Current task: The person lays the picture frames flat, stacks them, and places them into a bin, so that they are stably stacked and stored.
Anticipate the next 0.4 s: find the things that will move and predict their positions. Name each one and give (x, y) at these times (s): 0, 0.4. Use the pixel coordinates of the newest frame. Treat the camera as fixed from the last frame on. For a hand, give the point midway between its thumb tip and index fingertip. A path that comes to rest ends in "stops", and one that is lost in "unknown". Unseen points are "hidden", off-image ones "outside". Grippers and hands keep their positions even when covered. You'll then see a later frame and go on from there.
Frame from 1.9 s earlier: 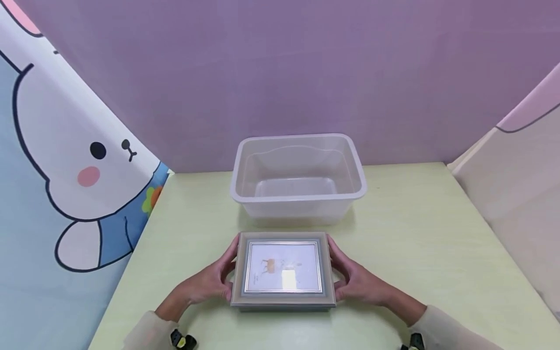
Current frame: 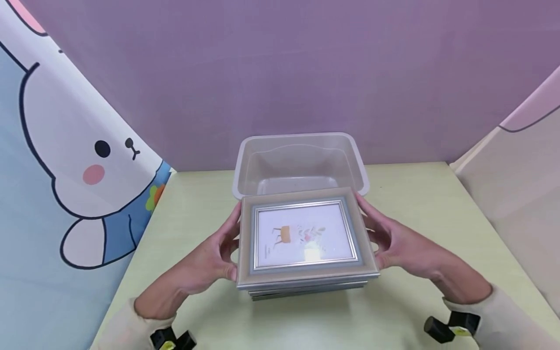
stack of beige picture frames: (304, 240) (311, 217)
left hand: (241, 230) (241, 207)
right hand: (360, 223) (367, 202)

